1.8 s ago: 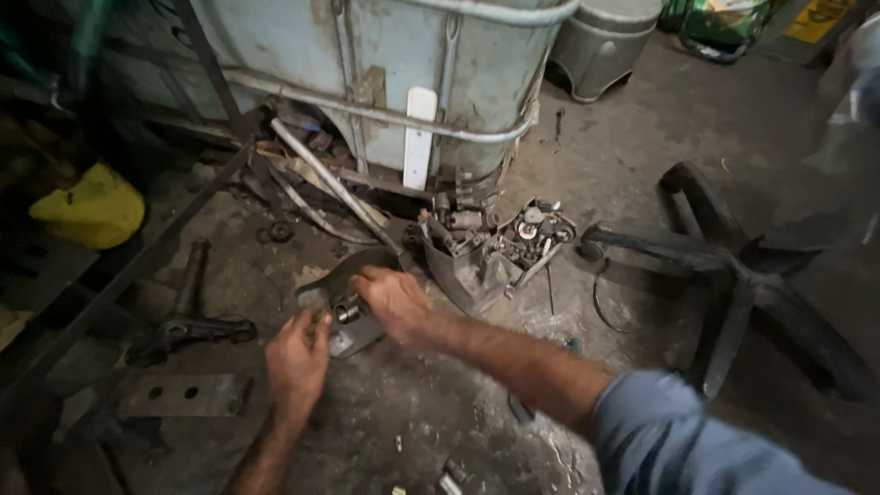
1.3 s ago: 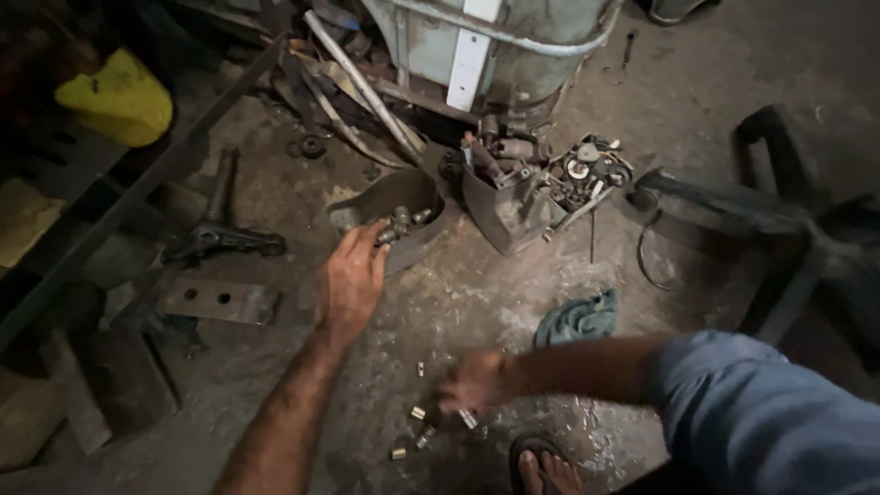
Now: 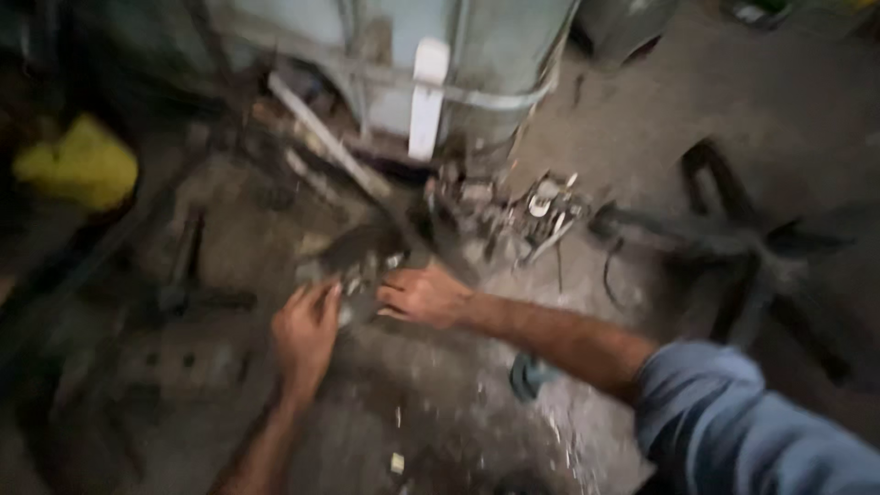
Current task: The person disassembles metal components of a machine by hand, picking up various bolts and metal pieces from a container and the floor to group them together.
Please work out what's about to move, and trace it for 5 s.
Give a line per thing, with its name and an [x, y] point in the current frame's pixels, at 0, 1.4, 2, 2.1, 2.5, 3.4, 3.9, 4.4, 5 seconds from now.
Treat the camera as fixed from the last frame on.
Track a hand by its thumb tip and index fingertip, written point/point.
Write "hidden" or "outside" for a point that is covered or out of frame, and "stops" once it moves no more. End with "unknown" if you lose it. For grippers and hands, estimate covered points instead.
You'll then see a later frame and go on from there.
small brass-toned socket: [397, 463] [397, 463] [397, 463] [397, 463] [380, 416] [333, 289] hidden hidden hidden
slim steel socket: [402, 487] [402, 487] [402, 487] [402, 487] [402, 487] hidden hidden [322, 348] hidden
left hand: [335, 286]/[329, 278] [332, 284]/[319, 256] [343, 316]/[339, 310] [342, 343]/[342, 337] [342, 364]/[342, 363] [308, 286]/[310, 268] [311, 289]/[307, 271] [318, 297]/[316, 287] [317, 290]/[311, 273]
right hand: [385, 318]/[385, 299] [362, 273]/[359, 253] [372, 375]/[365, 365] [383, 410]/[369, 400] [398, 478]/[389, 460] [337, 274]/[340, 260] [407, 450]/[397, 439] [336, 372]/[335, 349] [336, 290]/[338, 267]

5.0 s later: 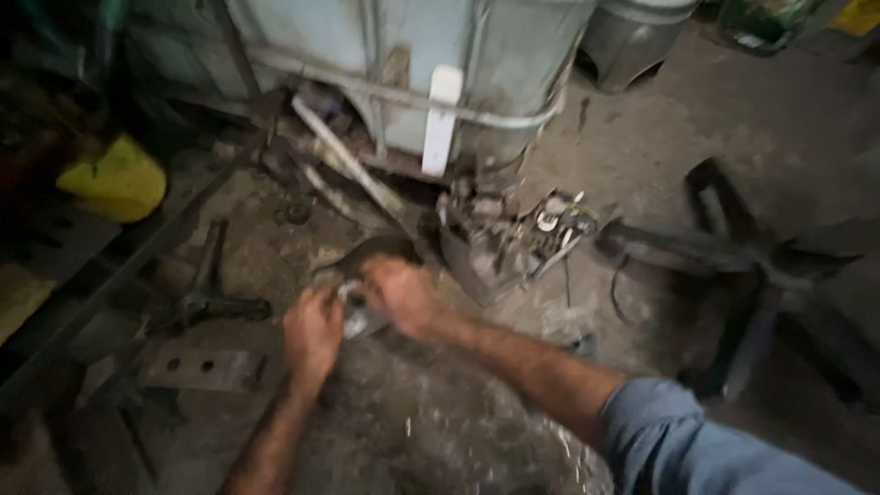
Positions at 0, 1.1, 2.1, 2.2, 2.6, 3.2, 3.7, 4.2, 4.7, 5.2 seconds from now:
left hand: [340, 296]/[336, 279] [346, 304]/[344, 295] [321, 295]/[322, 280] [320, 293]/[321, 278] [315, 288]/[317, 271] [368, 284]/[365, 260] [414, 273]/[417, 253] [419, 261]/[420, 241] [436, 255]/[432, 227] [385, 302]/[394, 286]
right hand: [359, 295]/[362, 273] [360, 323]/[364, 305] [409, 456]/[400, 446] [412, 460]/[404, 449] [363, 334]/[362, 319] [403, 282]/[398, 266] [437, 271]/[432, 254] [462, 209]/[460, 192] [503, 211]/[503, 201] [495, 238]/[516, 222]

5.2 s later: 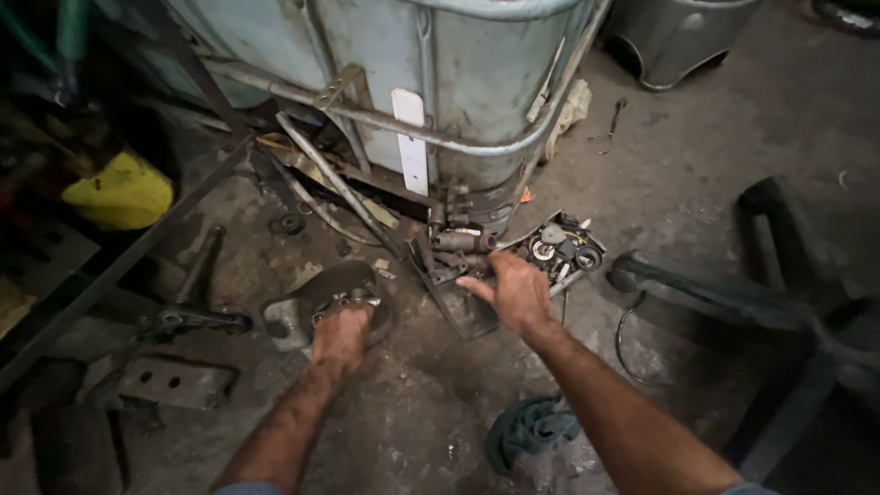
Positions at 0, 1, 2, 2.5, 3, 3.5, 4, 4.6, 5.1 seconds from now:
dark cut plastic container of metal parts: [462, 279] [464, 270] [464, 259] [464, 259] [457, 265] stops
short dark metal rod: hidden hidden hidden hidden hidden [426, 391] [410, 390] [425, 288] [425, 284]
left hand: [354, 336]/[365, 320] [413, 206]/[422, 215] [427, 219]/[398, 221] [411, 224]/[407, 232] [411, 252]/[407, 253] [367, 289]/[352, 276] [328, 304]/[316, 280] [350, 347]/[340, 313] [350, 352]/[344, 313]
right hand: [459, 283]/[488, 264] [475, 296]/[512, 236] [496, 279]/[495, 218] [495, 279]/[493, 219] [499, 279]/[490, 227] [469, 374]/[472, 369] [426, 394]/[423, 370] [437, 287]/[460, 268] [543, 411]/[530, 386]

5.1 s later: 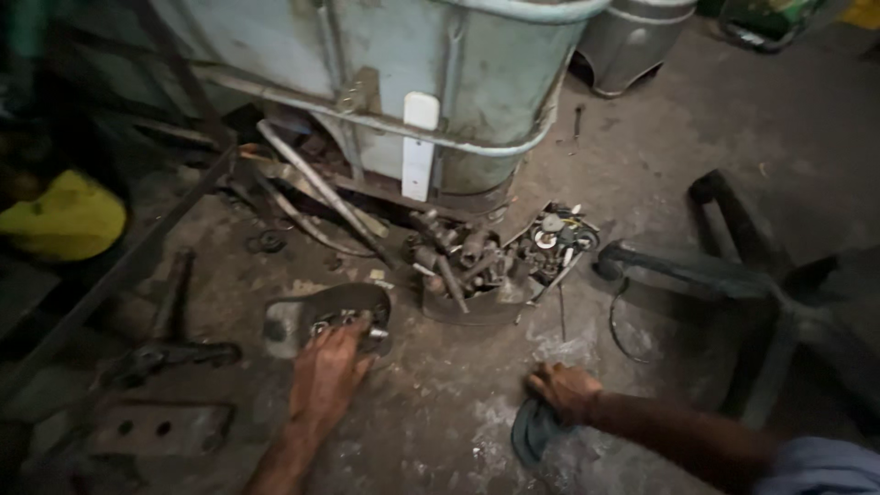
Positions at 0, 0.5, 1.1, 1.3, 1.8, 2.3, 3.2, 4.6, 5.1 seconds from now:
teal rag: [542, 421] [471, 342] [476, 344] [429, 316] [444, 299] [465, 274] [494, 343] [561, 285] [542, 274]
left hand: [372, 361]/[362, 321] [447, 334]/[428, 303] [424, 335]/[415, 316] [394, 357]/[378, 322] [381, 353]/[366, 335] [438, 306]/[402, 261] [429, 339]/[406, 290] [391, 350]/[376, 313] [362, 360]/[361, 352]
right hand: [552, 403]/[536, 381] [493, 317]/[480, 312] [454, 327]/[451, 296] [427, 326]/[429, 291] [437, 315]/[441, 281] [447, 290]/[459, 255] [502, 343]/[491, 327] [538, 281]/[560, 274] [519, 270]/[527, 247]

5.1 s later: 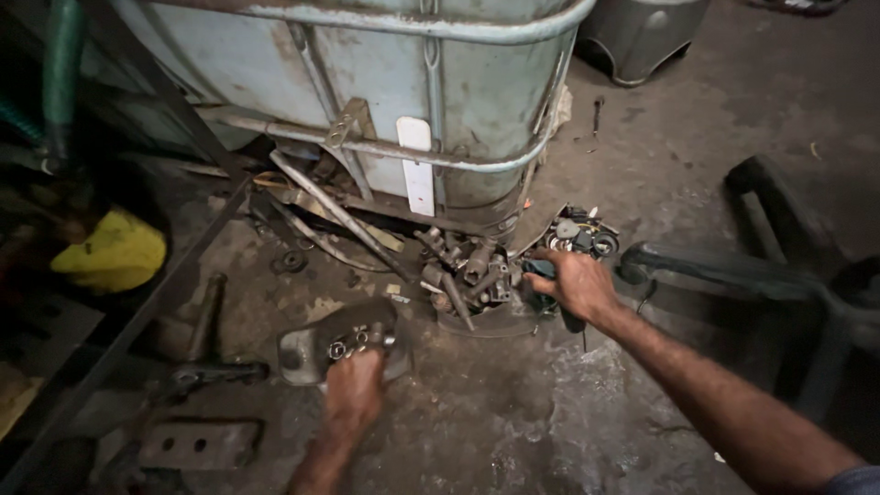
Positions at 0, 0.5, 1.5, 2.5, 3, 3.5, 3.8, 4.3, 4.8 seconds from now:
dark cut plastic container of metal parts: [478, 287] [481, 282] [490, 275] [496, 313] stops
teal rag: [550, 286] [534, 268] [546, 258] [603, 309] [575, 365] [565, 401] stops
sprocket with flat metal handle: hidden hidden hidden [451, 292] [442, 291] [464, 296] [481, 318] [455, 364] [441, 448]
left hand: [378, 376]/[377, 368] [421, 260]/[418, 266] [421, 243]/[431, 267] [428, 294]/[418, 276] [430, 280]/[419, 275] [442, 286]/[429, 278] [435, 294]/[422, 279] [387, 329]/[367, 312] [416, 437]/[416, 448]
right hand: [528, 281]/[537, 256] [521, 280]/[532, 256] [528, 275]/[538, 252] [580, 297]/[591, 276] [554, 368]/[553, 344] [498, 360]/[524, 348] [488, 353]/[517, 331] [437, 339]/[449, 323] [462, 442]/[456, 411]

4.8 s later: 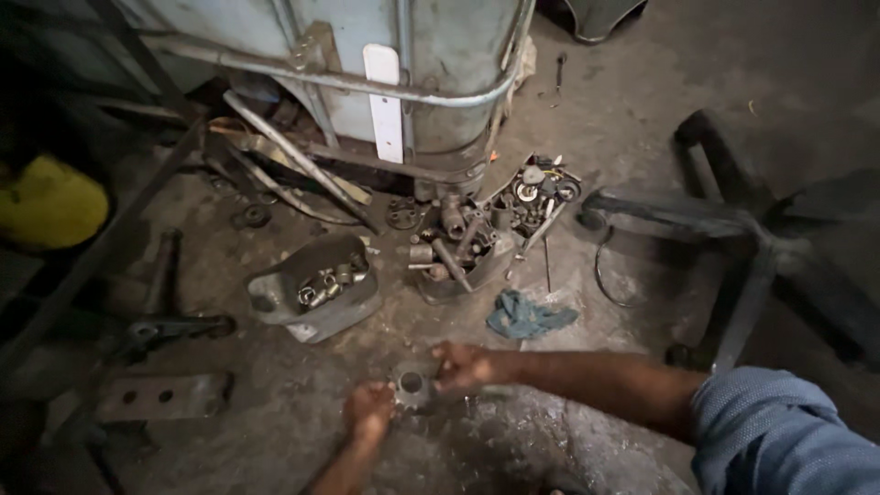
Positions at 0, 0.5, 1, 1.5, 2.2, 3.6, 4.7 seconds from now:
short dark metal rod: [452, 265] [452, 265] [455, 263] [418, 373] [449, 364] stops
short metal sleeve: [437, 274] [437, 274] [437, 274] [437, 274] [432, 280] [399, 343] [401, 355]
thick metal cylinder: [421, 254] [421, 254] [421, 254] [421, 254] [421, 254] [421, 254] [431, 235]
left hand: [389, 384]/[389, 395] [378, 380]/[371, 371] [389, 312]/[376, 287] [398, 363]/[391, 350] [405, 313]/[397, 297] [403, 360]/[390, 340] [397, 372]/[393, 359]
right hand: [435, 382]/[428, 355] [450, 280]/[469, 251] [462, 286]/[463, 262] [435, 391]/[436, 369] [442, 298]/[442, 285] [436, 293]/[440, 279] [430, 247]/[426, 227]

